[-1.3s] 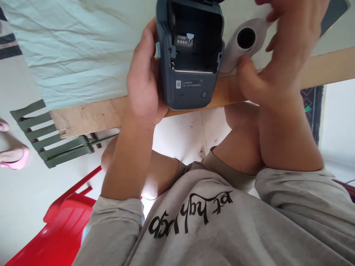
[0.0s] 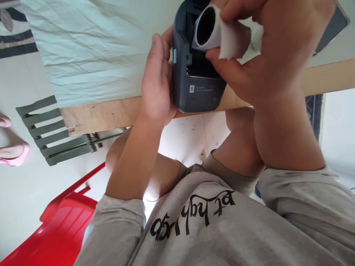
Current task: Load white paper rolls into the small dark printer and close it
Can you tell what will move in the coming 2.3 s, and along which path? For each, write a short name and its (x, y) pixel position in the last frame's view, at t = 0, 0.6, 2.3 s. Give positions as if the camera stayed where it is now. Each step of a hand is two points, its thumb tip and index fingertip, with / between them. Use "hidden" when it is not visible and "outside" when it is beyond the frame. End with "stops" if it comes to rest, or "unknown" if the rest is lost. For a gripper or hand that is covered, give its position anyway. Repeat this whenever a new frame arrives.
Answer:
small dark label printer: (199, 63) (203, 59) (205, 58)
white paper roll with wide black core: (219, 33) (206, 55) (205, 90)
left hand: (157, 30)/(202, 31) (166, 26)/(208, 35) (204, 65)/(198, 30)
right hand: (223, 65)/(217, 26) (213, 78)/(210, 62) (217, 74)/(222, 13)

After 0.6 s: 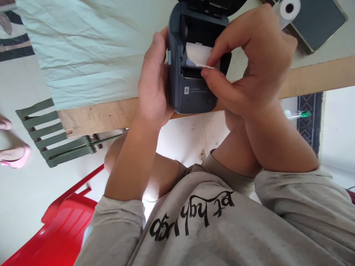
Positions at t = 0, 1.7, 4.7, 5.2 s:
white paper roll with wide black core: (200, 56) (202, 91) (204, 66) (262, 41)
left hand: (159, 28)/(200, 37) (198, 66)/(190, 31) (162, 52)/(195, 33) unknown
right hand: (208, 79)/(205, 62) (212, 75)/(216, 14) outside/(202, 32) unknown

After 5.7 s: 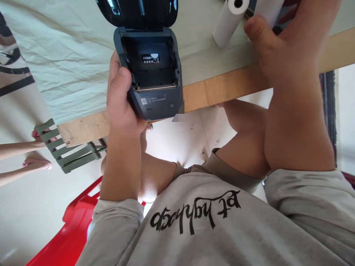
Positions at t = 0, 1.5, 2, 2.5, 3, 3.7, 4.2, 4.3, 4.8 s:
white paper roll with wide black core: (269, 11) hidden hidden (249, 35) stops
white paper roll with narrow core: (229, 21) (225, 15) (216, 25) (155, 49) (152, 81) (154, 84) (163, 104) (164, 104) (161, 103)
left hand: (119, 63)/(134, 44) (121, 66)/(135, 46) (122, 67)/(135, 47) (126, 77)/(136, 48) (126, 75)/(133, 50) (156, 95)/(135, 51) (158, 98)/(136, 55) (154, 99)/(137, 55) (142, 81)/(131, 47)
right hand: (258, 28)/outside (238, 5)/outside (217, 39)/(205, 12) (172, 70)/(153, 43) (167, 87)/(158, 87) (168, 85)/(171, 29) unknown

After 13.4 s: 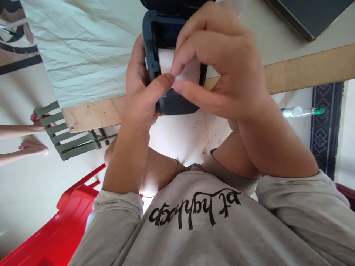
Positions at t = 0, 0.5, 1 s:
white paper roll with wide black core: (176, 66) (178, 71) (182, 93)
left hand: (176, 77)/(169, 53) (179, 81)/(166, 39) (182, 84)/(165, 42)
right hand: (180, 85)/(175, 71) (193, 79)/(182, 33) (239, 3)/(214, 14)

